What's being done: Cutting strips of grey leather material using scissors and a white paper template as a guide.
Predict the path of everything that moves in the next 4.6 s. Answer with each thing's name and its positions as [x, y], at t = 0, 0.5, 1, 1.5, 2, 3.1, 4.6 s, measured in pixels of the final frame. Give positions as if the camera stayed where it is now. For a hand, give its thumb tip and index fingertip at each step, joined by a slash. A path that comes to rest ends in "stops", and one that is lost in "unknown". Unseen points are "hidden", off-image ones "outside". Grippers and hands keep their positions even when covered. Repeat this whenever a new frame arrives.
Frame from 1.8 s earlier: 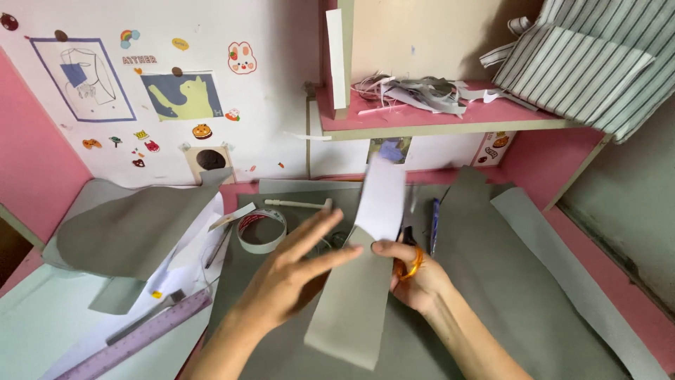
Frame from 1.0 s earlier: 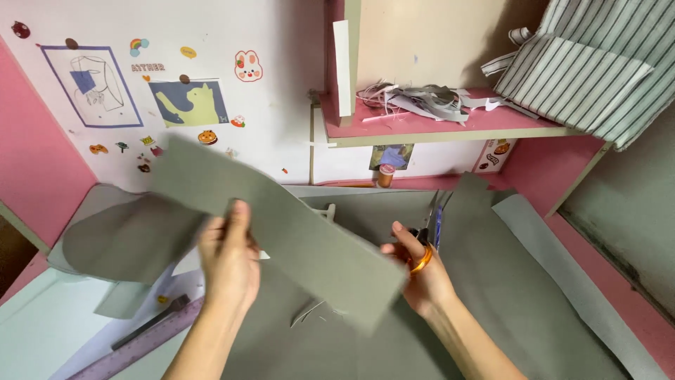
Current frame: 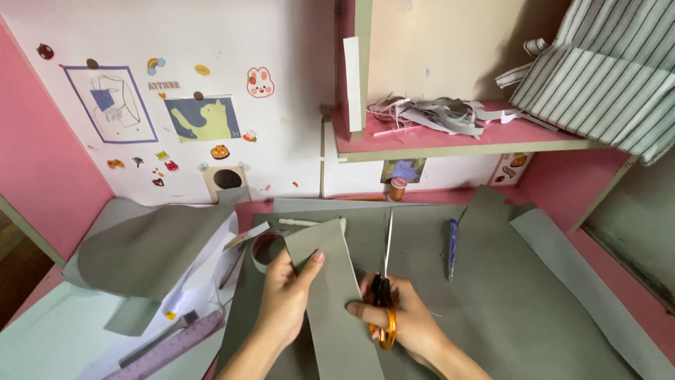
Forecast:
grey leather strip: [335, 306] [330, 309] [342, 327] [352, 336] [371, 322] [323, 273] [326, 284]
orange-handled scissors: [384, 285] [378, 287] [386, 273] [405, 268] [438, 250] [368, 296] [368, 301]
left hand: [321, 254]/[321, 240] [312, 247]/[314, 246] [337, 263]/[345, 266] [348, 269]/[360, 270] [377, 320]/[362, 318] [315, 254]/[307, 263] [329, 262]/[323, 255]
right hand: [348, 306]/[368, 302] [340, 305]/[358, 303] [352, 288]/[374, 297] [376, 268]/[376, 278] [407, 245]/[407, 255] [349, 323]/[339, 300] [354, 323]/[342, 306]

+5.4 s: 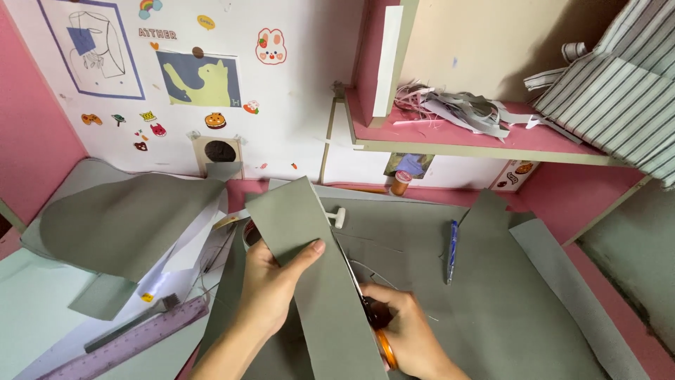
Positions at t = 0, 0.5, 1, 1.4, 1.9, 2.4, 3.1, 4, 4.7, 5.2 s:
grey leather strip: [322, 285] [331, 288] [327, 287] [326, 293] [335, 294] [329, 295] [344, 303] [346, 304] [347, 308] [327, 304]
orange-handled scissors: [365, 304] [368, 300] [366, 299] [363, 302] [367, 299] [363, 298] [372, 296] [373, 294] [375, 296] [386, 279]
left hand: [320, 246]/[310, 238] [333, 255]/[324, 254] [328, 252]/[316, 242] [324, 250]/[309, 237] [334, 256]/[323, 240] [320, 245]/[315, 241] [339, 260]/[339, 245] [341, 261]/[341, 251] [348, 270]/[352, 259] [339, 262]/[339, 260]
right hand: [360, 330]/[339, 313] [351, 327]/[342, 312] [357, 326]/[342, 309] [365, 318]/[340, 314] [351, 323]/[338, 302] [358, 326]/[342, 312] [352, 317]/[342, 298] [362, 309]/[359, 314] [371, 317]/[359, 303] [364, 280]/[367, 282]

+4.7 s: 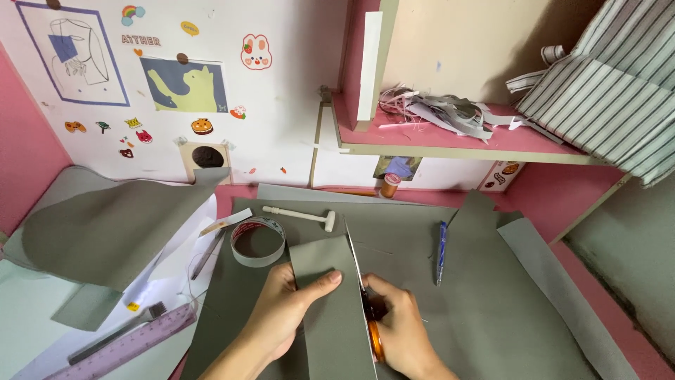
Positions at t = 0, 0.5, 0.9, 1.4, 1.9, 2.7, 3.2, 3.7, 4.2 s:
grey leather strip: [335, 313] [316, 310] [282, 308] [315, 313] [324, 317] [265, 331] outside stops
orange-handled scissors: [366, 300] [377, 282] [365, 291] [365, 291] [370, 294] [409, 260] [427, 263] [502, 253] [509, 258]
thin grey leather trimmings: [366, 278] [366, 278] [366, 278] [366, 278] [366, 278] [366, 278] [366, 278] [402, 294] [411, 295]
left hand: [338, 275]/[342, 264] [329, 267]/[330, 265] [310, 254]/[290, 290] [310, 252]/[301, 243] [329, 270]/[325, 244] [287, 241]/[270, 218] [273, 264]/[259, 211] [424, 327]/[407, 265] [401, 300]/[394, 294]
right hand: [362, 321]/[351, 307] [355, 284]/[358, 286] [340, 298]/[351, 296] [346, 332]/[342, 314] [346, 336]/[358, 323] [384, 262]/[397, 245] [428, 257]/[400, 246] [495, 237]/[504, 242] [500, 245]/[495, 251]

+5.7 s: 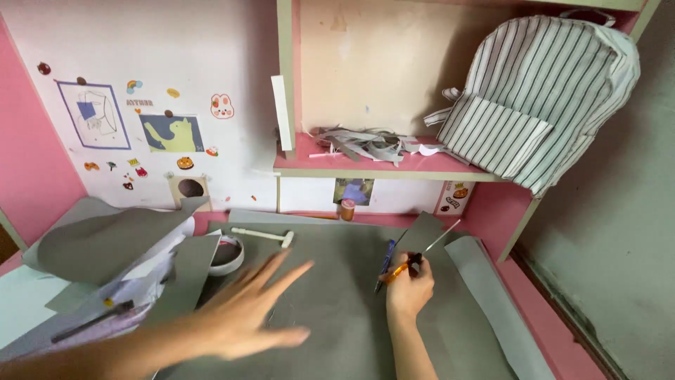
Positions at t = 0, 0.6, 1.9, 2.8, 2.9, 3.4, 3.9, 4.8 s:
grey leather strip: [185, 290] [185, 290] [185, 290] [185, 290] [103, 338] [200, 282] [231, 291] [333, 345]
orange-handled scissors: [413, 261] [410, 260] [400, 262] [335, 274] [331, 272] stops
white paper template: hidden hidden hidden hidden hidden [179, 345] [198, 363] [202, 375]
left hand: [303, 338]/[311, 263] [335, 321]/[347, 305] [312, 196]/[313, 199] [195, 305]/[176, 246] [189, 305]/[178, 236] [227, 253]/[266, 262] [249, 290]/[259, 294] outside/[273, 361]
right hand: [406, 259]/[400, 262] [397, 259]/[393, 258] [383, 257]/[385, 259] [315, 306]/[343, 252] [312, 299]/[336, 261] [292, 277]/[301, 249] [239, 317]/[252, 279] [449, 322]/[448, 322]

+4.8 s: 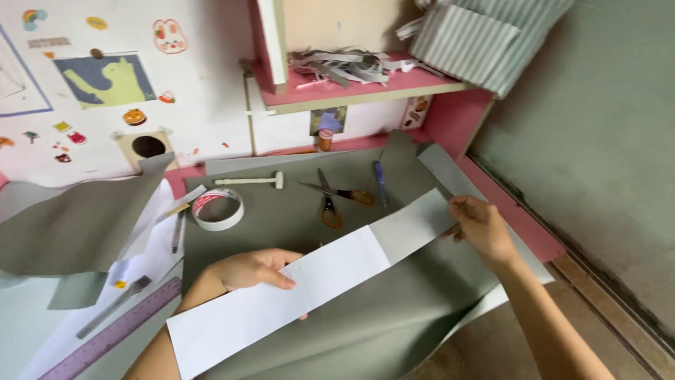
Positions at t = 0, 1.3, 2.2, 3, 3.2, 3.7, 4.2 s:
grey leather strip: [380, 245] [353, 277] [358, 280] stops
white paper template: [280, 299] [391, 282] outside outside outside outside outside
left hand: [302, 297]/[332, 272] [406, 261]/[404, 246] outside outside outside outside [133, 253]/[146, 234]
right hand: [451, 207]/[447, 208] [427, 269]/[410, 249] [420, 283]/[408, 255] [349, 320]/[340, 285] [348, 307]/[342, 279] [349, 260]/[337, 248] [344, 317]/[332, 285]

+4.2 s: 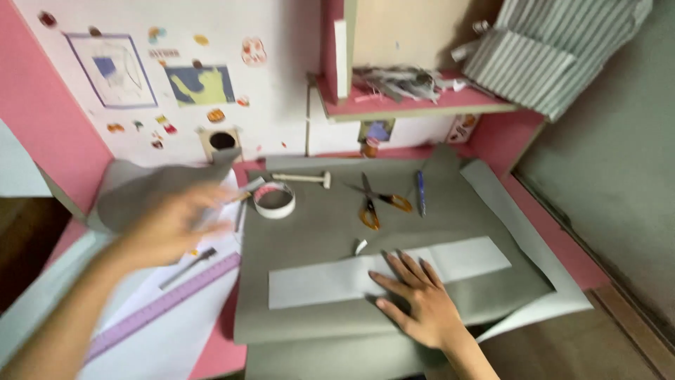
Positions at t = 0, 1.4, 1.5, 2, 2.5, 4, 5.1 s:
grey leather strip: [385, 273] [382, 272] [387, 274] [386, 268] [386, 268] [384, 233] [384, 269]
left hand: [223, 220]/[232, 208] [317, 270]/[320, 257] [318, 270]/[320, 262] [313, 267]/[318, 260] [383, 284]/[370, 251] [245, 249]/[216, 267] [445, 269]/[439, 243]
right hand: [379, 302]/[371, 273] [397, 229]/[385, 206] [371, 277]/[363, 246] [458, 253]/[474, 236] [432, 269]/[440, 237] [516, 221]/[521, 219] [480, 256]/[474, 229]

